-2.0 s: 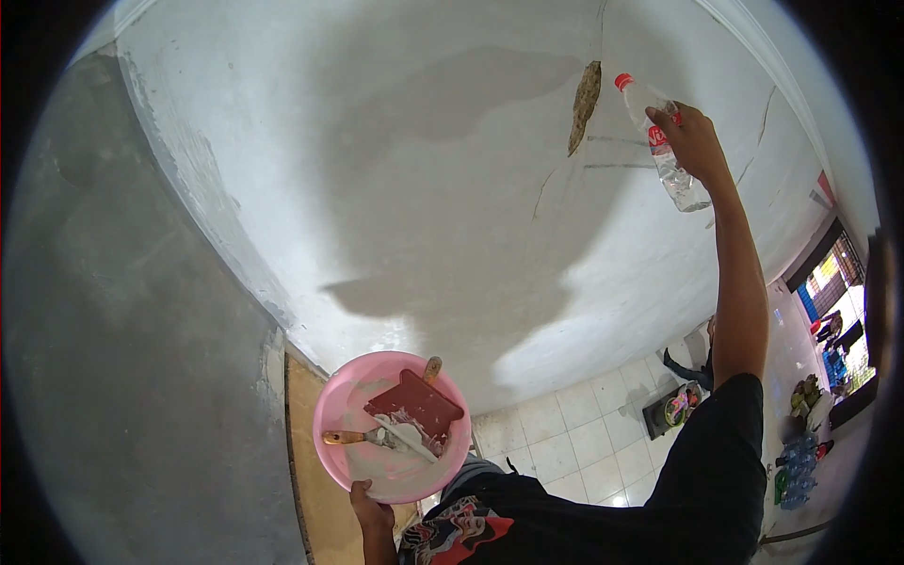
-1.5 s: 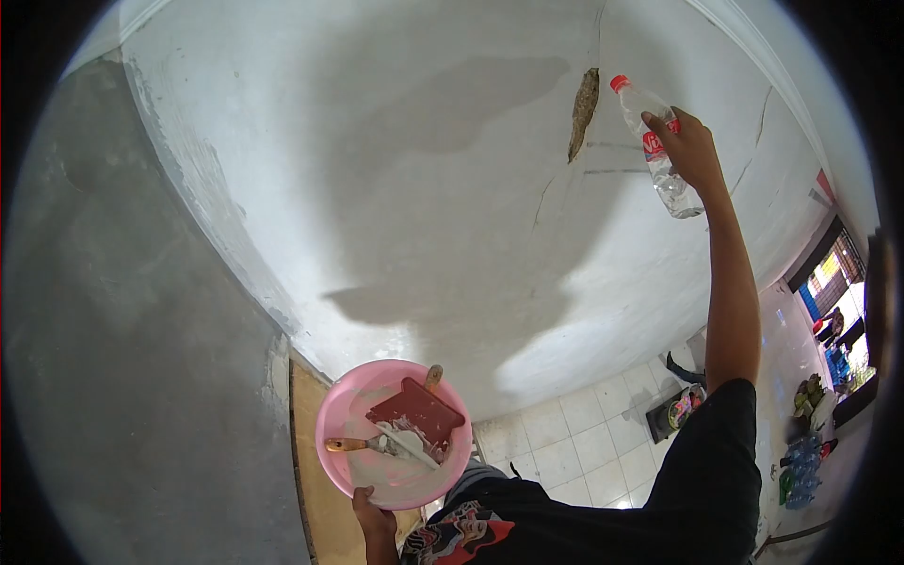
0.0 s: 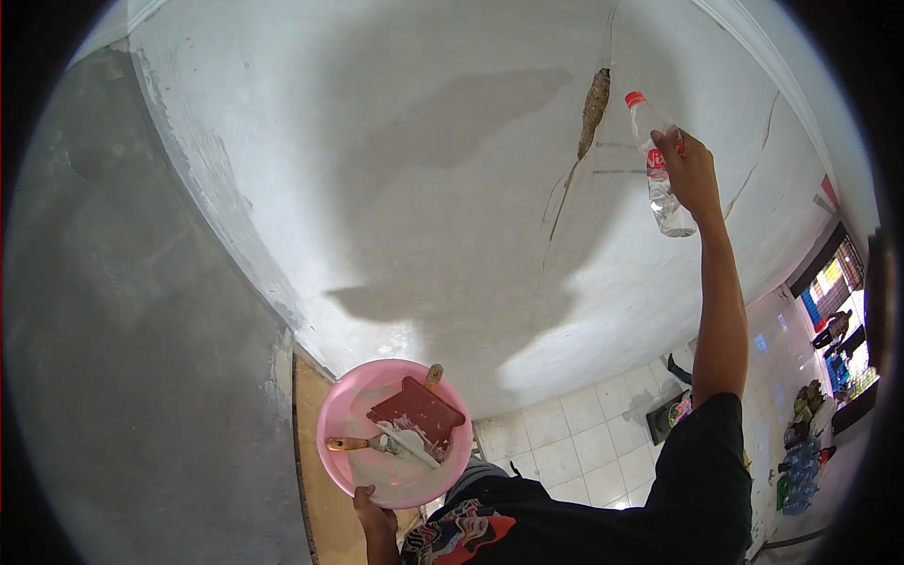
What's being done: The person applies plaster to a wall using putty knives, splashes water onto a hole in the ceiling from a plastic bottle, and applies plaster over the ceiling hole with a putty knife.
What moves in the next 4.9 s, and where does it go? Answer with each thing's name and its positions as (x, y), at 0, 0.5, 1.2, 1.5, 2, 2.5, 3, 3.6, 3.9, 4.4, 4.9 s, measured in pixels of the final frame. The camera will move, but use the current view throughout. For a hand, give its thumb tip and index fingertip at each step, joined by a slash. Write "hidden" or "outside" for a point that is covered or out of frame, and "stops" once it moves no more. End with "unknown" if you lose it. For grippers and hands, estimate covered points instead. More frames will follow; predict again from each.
clear plastic bottle with red cap: (660, 164) (648, 203) (651, 181) (652, 184) (655, 173) (657, 169) (651, 198) (644, 205) (639, 216) (652, 181) (666, 152)
right hand: (660, 130)/(663, 147) (646, 173)/(652, 190) (648, 145)/(655, 167) (650, 150)/(658, 171) (651, 137)/(661, 155) (655, 132)/(662, 151) (643, 164)/(653, 182) (635, 175)/(645, 191) (628, 184)/(636, 196) (646, 145)/(656, 166) (660, 112)/(667, 134)

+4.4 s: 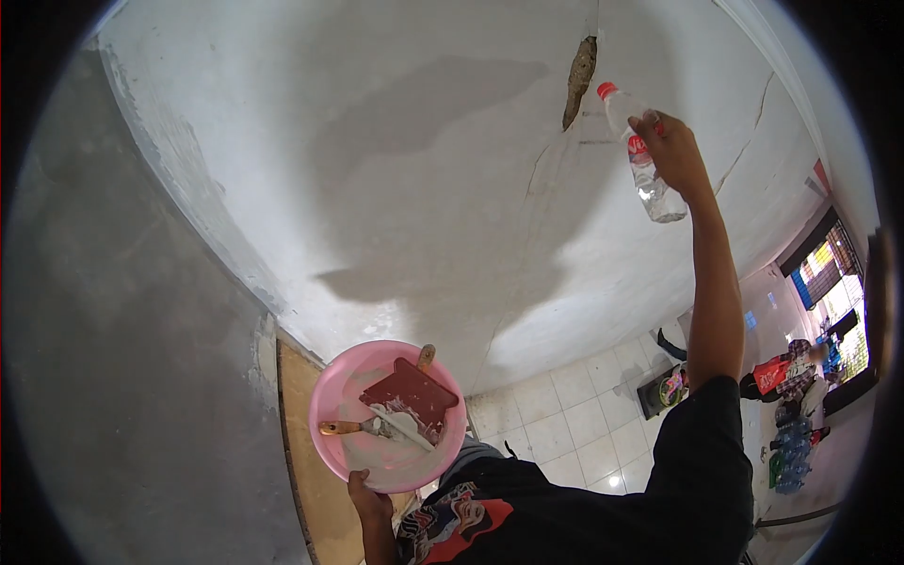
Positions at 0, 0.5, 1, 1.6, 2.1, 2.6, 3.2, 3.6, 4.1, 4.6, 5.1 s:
clear plastic bottle with red cap: (643, 153) (657, 123) (660, 119) (650, 127) (625, 170) (650, 120) (639, 130) (622, 170) (619, 176) (600, 198) (585, 197)
right hand: (636, 116)/(647, 138) (651, 83)/(657, 106) (657, 77)/(662, 101) (643, 89)/(653, 112) (617, 136)/(629, 153) (642, 81)/(650, 103) (628, 91)/(636, 110) (609, 136)/(623, 154) (608, 143)/(622, 157) (589, 168)/(599, 181) (577, 171)/(583, 183)

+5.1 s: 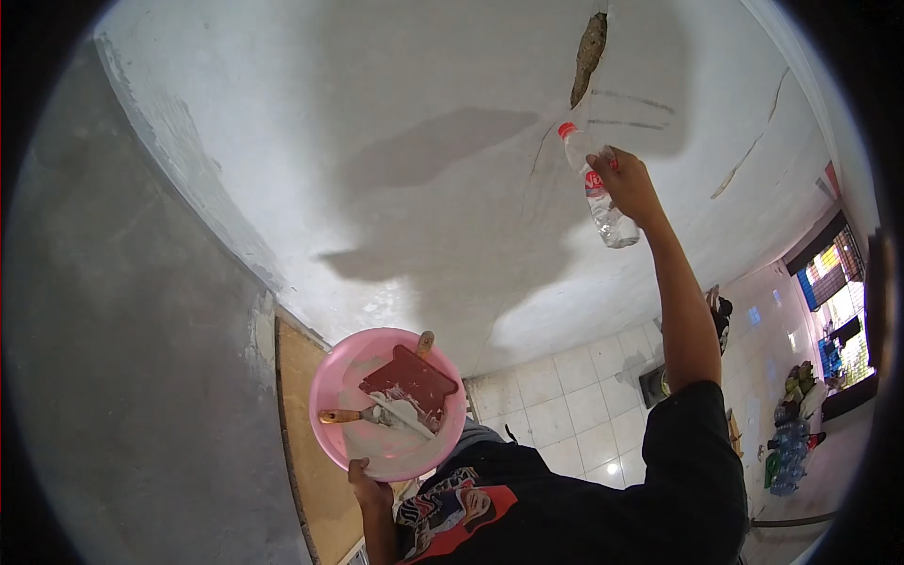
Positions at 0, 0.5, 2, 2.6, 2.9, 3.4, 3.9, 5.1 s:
clear plastic bottle with red cap: (599, 186) (510, 358) (509, 276) (616, 150) (640, 133) (655, 114) (670, 88) (671, 70)
right hand: (592, 158)/(598, 170) (515, 337)/(506, 346) (510, 260)/(498, 259) (594, 120)/(612, 140) (613, 104)/(637, 124) (633, 79)/(652, 103) (647, 50)/(663, 75) (657, 31)/(669, 57)

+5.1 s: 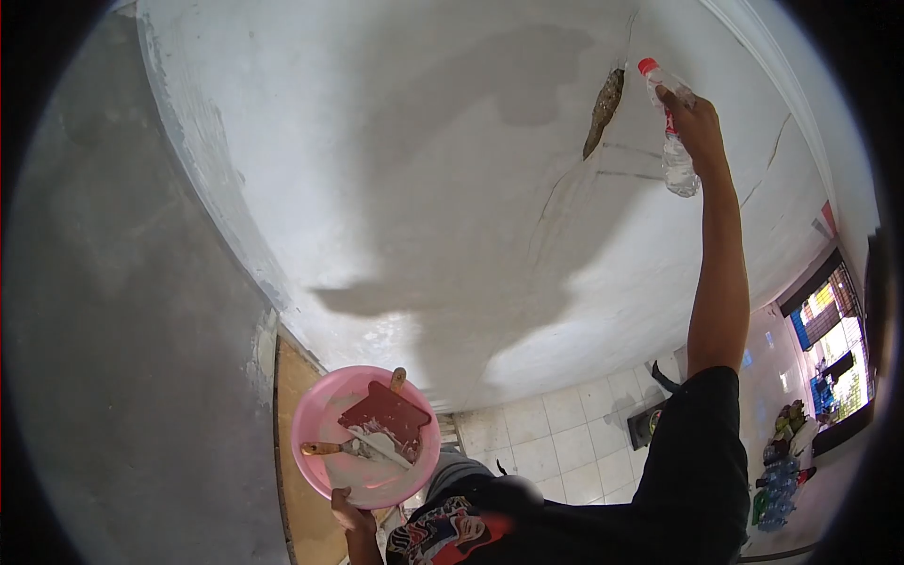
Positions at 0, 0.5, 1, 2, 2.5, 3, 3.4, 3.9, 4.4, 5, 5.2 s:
pink plastic basin with plaster and putty knives: (366, 438) (366, 438) (368, 439) (375, 458) (381, 455) (371, 454) (354, 450) (350, 451) (352, 455) (341, 448) (336, 445)
clear plastic bottle with red cap: (672, 129) (625, 184) (445, 364) (342, 397) (278, 434) (275, 422) (272, 424) (264, 421) (271, 423) hidden hidden
wide red plastic scraper: (386, 415) (385, 416) (388, 418) (371, 436) (369, 436) (361, 432) (347, 426) (341, 425) (345, 427) (338, 419) (345, 419)
left hand: (345, 489)/(348, 474) (346, 488)/(346, 470) (357, 498)/(360, 490) (409, 489)/(404, 491) (420, 471)/(414, 474) (413, 476)/(407, 482) (391, 476)/(386, 484) (388, 482)/(384, 486) (394, 487)/(385, 496) (372, 498)/(366, 494) (359, 503)/(351, 496)
right hand: (661, 88)/(671, 114) (631, 159)/(626, 178) (443, 355)/(444, 358) (346, 404)/(337, 402) (281, 432)/(272, 429) (277, 420)/(268, 408) (274, 424)/(264, 414) (276, 421)/(264, 409) (305, 389)/(293, 395) (341, 394)/(336, 383) (351, 405)/(349, 394)

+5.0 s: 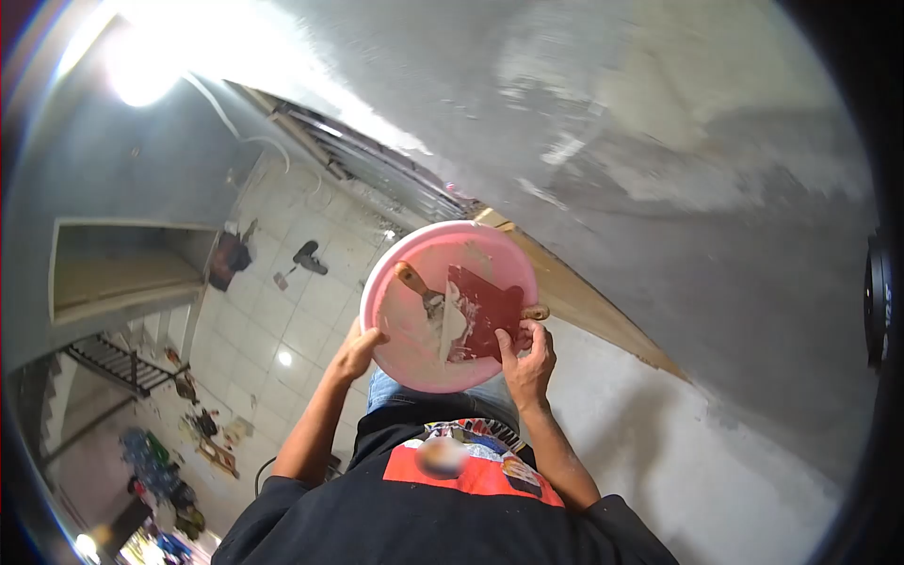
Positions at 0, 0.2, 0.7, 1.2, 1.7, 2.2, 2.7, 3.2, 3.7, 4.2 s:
pink plastic basin with plaster and putty knives: (449, 307) (451, 308) (450, 309) (422, 294) (429, 294) (431, 288) (432, 289) (427, 293) (429, 296) (420, 298)
wide red plastic scraper: (482, 315) (479, 329) (443, 349) (359, 563) outside outside outside outside (434, 484) (443, 335)
left hand: (384, 334)/(392, 317) (379, 321)/(392, 303) (399, 272)/(407, 274) (366, 237)/(391, 242) (388, 254)/(411, 256) (393, 249)/(415, 251) (393, 248)/(417, 250) (386, 251)/(408, 254) (388, 252)/(409, 254) (388, 253)/(402, 257)
right hand: (508, 331)/(523, 325) (491, 347)/(506, 342) (440, 373)/(466, 359) (318, 520)/(342, 544) outside outside outside outside (413, 491)/(433, 495) (434, 364)/(453, 358)

